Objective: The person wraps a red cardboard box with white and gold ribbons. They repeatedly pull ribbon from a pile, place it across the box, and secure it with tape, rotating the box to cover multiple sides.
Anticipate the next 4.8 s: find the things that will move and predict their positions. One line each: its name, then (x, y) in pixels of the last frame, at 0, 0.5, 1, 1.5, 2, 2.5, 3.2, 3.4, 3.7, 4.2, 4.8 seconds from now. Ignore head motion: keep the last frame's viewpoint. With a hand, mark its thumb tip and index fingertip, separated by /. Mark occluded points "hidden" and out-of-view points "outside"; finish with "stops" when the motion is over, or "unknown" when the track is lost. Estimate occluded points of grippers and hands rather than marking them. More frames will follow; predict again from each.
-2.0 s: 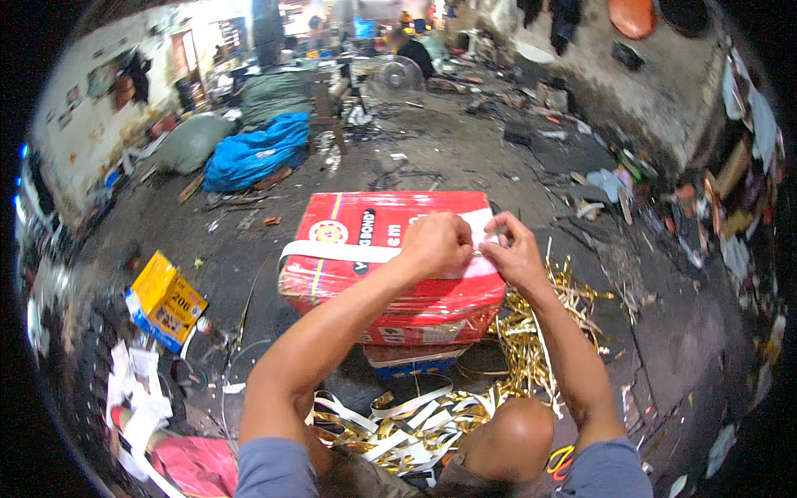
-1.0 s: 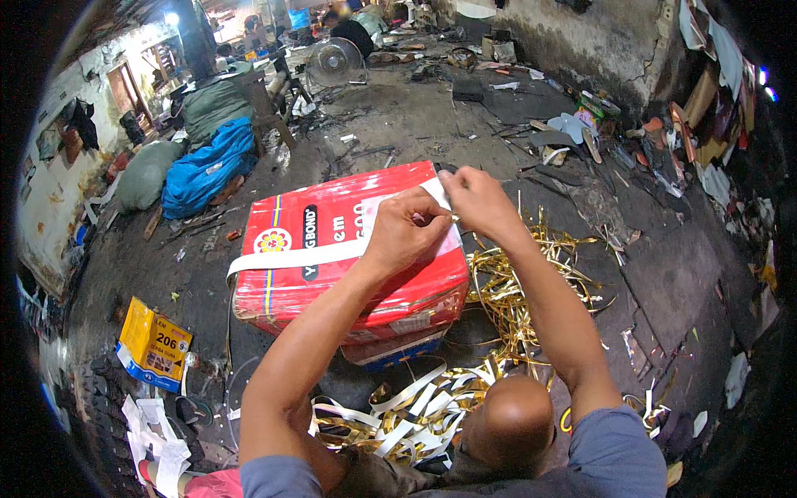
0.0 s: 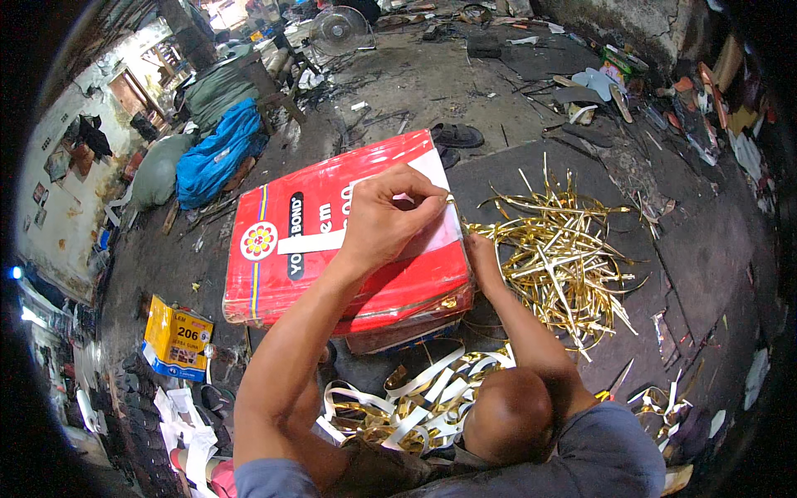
white and gold ribbon strip: (334, 240) (475, 228) (460, 242) (488, 301) (571, 323) (505, 340) (542, 282) (594, 209) hidden hidden hidden
white and gold ribbon strip: hidden hidden hidden hidden hidden hidden hidden hidden (458, 375) (320, 267) (286, 244)
left hand: (438, 197)/(440, 200) (448, 194)/(450, 195) (437, 197)/(440, 194) (430, 218)/(435, 207) (499, 369)/(501, 383) (404, 429)/(411, 429) (430, 364)/(440, 366) (433, 374)/(413, 354) (450, 384)/(449, 372) (241, 284)/(248, 273) (427, 208)/(422, 193)
right hand: (462, 243)/(462, 243) (479, 271)/(478, 276) (483, 285)/(488, 287) (515, 284)/(518, 286) (657, 197)/(652, 200) (616, 167)/(617, 172) (659, 118)/(664, 120) (661, 103)/(673, 108) (564, 259)/(566, 237) (433, 254)/(440, 253) (441, 203)/(444, 182)

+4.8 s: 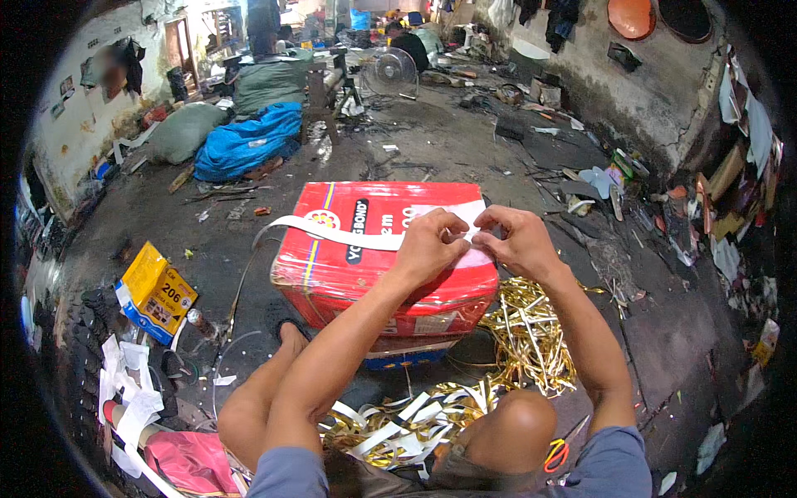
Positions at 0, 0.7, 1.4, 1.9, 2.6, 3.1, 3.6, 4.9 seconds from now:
white and gold ribbon strip: (342, 237) (348, 236) (347, 235) (353, 233) (361, 240) (364, 246) (368, 246) (469, 289)
left hand: (466, 242)/(465, 230) (471, 247)/(466, 238) (470, 244)/(466, 243) (479, 236)/(475, 236) (485, 238)/(483, 237) (476, 237)/(475, 239) (478, 238)/(479, 237) (475, 244)/(485, 238)
right hand: (478, 240)/(482, 227) (485, 250)/(483, 237) (484, 239)/(487, 233) (487, 230)/(491, 242) (493, 199)/(493, 225) (477, 242)/(474, 252) (462, 301)/(461, 305) (473, 343)/(473, 346)

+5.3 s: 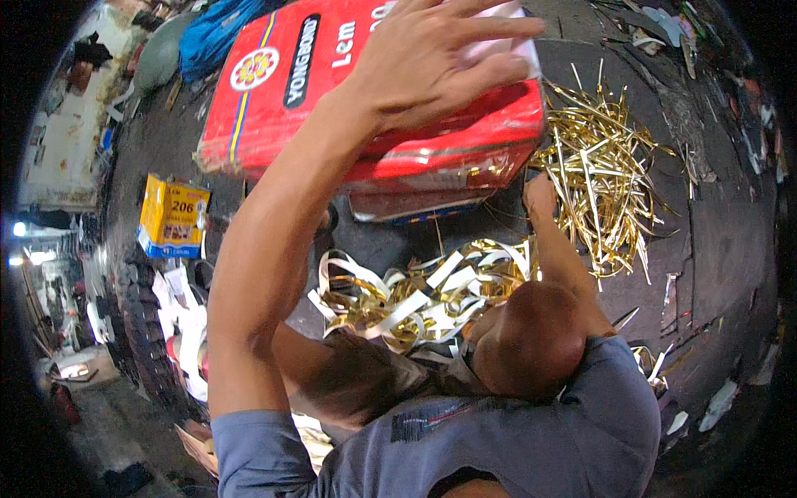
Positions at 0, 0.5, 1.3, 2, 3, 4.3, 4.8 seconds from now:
white and gold ribbon strip: (536, 168) (635, 174) hidden hidden hidden hidden hidden
white and gold ribbon strip: hidden hidden (460, 287) (415, 298) (504, 328) (318, 82) (292, 90)
left hand: (512, 75)/(521, 18) (444, 258)/(439, 244) (442, 291)/(440, 288) (395, 283)/(402, 277) (460, 316)/(458, 302) (235, 82)/(214, 57) (468, 55)/(463, 38)
right hand: (530, 181)/(536, 184) (668, 193)/(663, 195) (609, 204)/(607, 198) (447, 289)/(429, 270) (614, 373)/(697, 330) (468, 40)/(472, 15) (490, 54)/(494, 36)

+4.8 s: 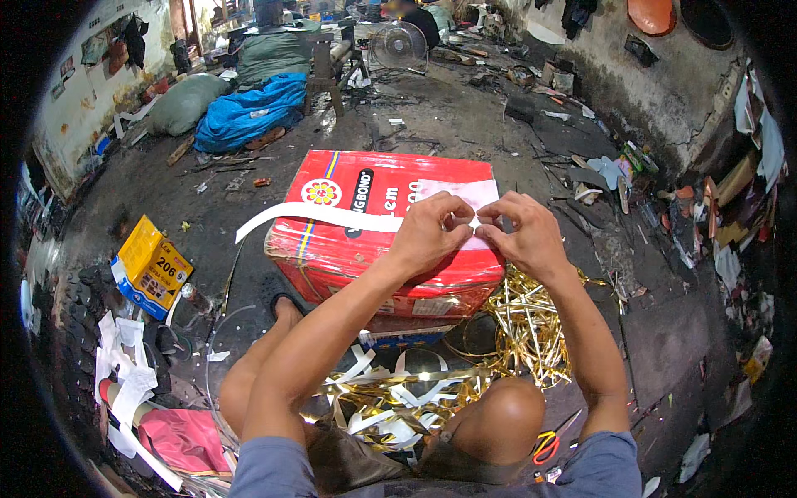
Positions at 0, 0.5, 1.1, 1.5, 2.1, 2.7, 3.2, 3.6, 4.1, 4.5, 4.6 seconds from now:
white and gold ribbon strip: (349, 218) (341, 215) (346, 218) (343, 217) (362, 221) (358, 225) (361, 227) (459, 257) (471, 270) (475, 277) (476, 280)
left hand: (470, 228)/(468, 216) (472, 232)/(466, 224) (465, 228)/(460, 227) (475, 222)/(470, 217) (491, 222)/(488, 223) (485, 225)/(484, 224) (482, 222)/(481, 222) (474, 221)/(475, 220) (484, 221)/(486, 220) (479, 228)/(491, 222) (480, 229)/(493, 223)
right hand: (484, 230)/(487, 217) (487, 235)/(485, 223) (478, 229)/(487, 216) (483, 216)/(499, 215) (517, 213)/(502, 236) (492, 205)/(490, 220) (464, 274)/(459, 279) (452, 297)/(454, 304) (456, 327)/(463, 327) (474, 326)/(478, 330) (477, 325)/(480, 330)

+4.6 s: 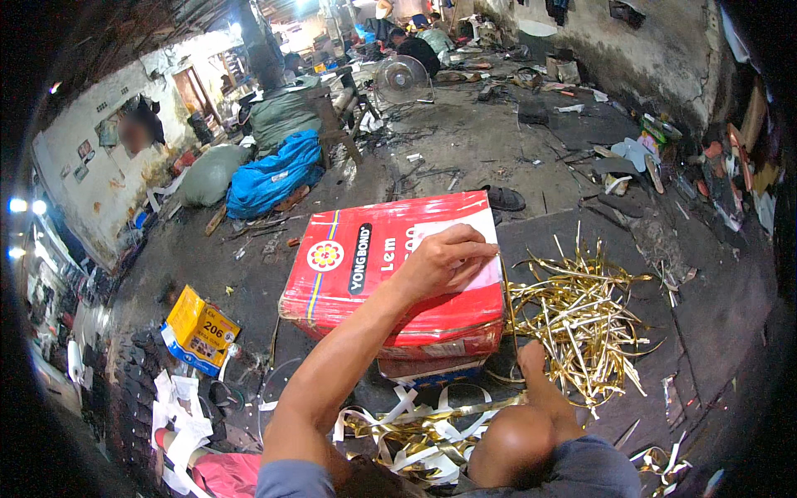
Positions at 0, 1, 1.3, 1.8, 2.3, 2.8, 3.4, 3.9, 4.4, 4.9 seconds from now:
white and gold ribbon strip: (509, 305) (563, 353) (572, 378) (573, 359) hidden hidden hidden hidden hidden hidden
white and gold ribbon strip: hidden hidden hidden hidden (427, 403) (458, 432) (570, 326) (412, 309) (348, 279) (351, 276)
left hand: (484, 261)/(496, 252) (569, 367)/(560, 359) (536, 406)/(534, 428) (467, 449)/(462, 450) (427, 414)/(420, 412) (459, 446)/(460, 434) (427, 455)/(430, 441) (366, 349)/(370, 345) (452, 258)/(446, 232) (476, 266)/(475, 257)
right hand: (525, 347)/(530, 351) (576, 321)/(575, 328) (623, 277)/(619, 277) (694, 172)/(699, 172) (594, 320)/(601, 302) (472, 438)/(472, 423) (764, 204)/(746, 193) (503, 232)/(499, 236) (486, 254)/(487, 239) (491, 264)/(494, 253)

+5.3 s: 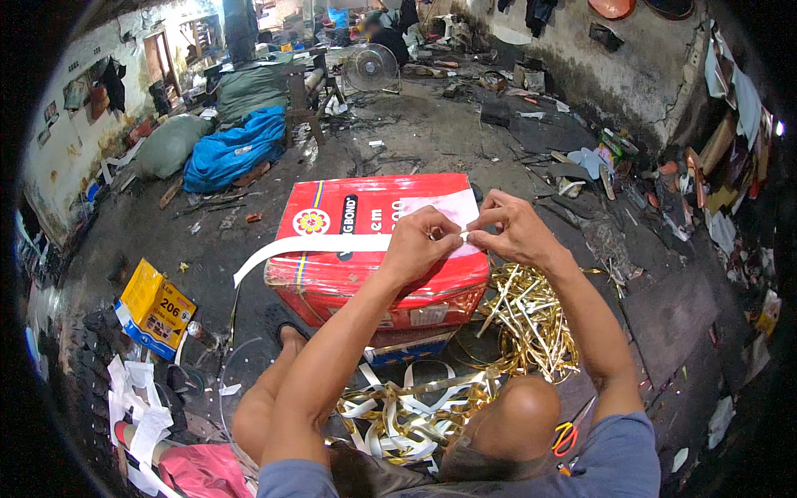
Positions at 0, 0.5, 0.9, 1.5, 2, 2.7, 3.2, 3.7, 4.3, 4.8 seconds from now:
white and gold ribbon strip: (330, 243) (335, 244) (332, 248) (343, 252) (352, 252) (369, 257) (459, 240) (437, 247) (378, 248) (378, 239)
left hand: (456, 239)/(455, 234) (454, 235)/(451, 233) (460, 231)/(456, 229) (471, 227)/(469, 227) (468, 233)/(466, 232) (456, 233)/(459, 227) (455, 245)/(460, 235) (424, 233)/(429, 231) (459, 235)/(456, 237) (457, 232)/(455, 243)
right hand: (474, 237)/(472, 227) (470, 232)/(472, 221) (472, 215)/(478, 231) (497, 207)/(485, 233) (471, 225)/(473, 236) (487, 292)/(481, 298) (488, 236)/(479, 230) (487, 246)/(482, 237) (472, 244)/(473, 237) (466, 241)/(468, 235)

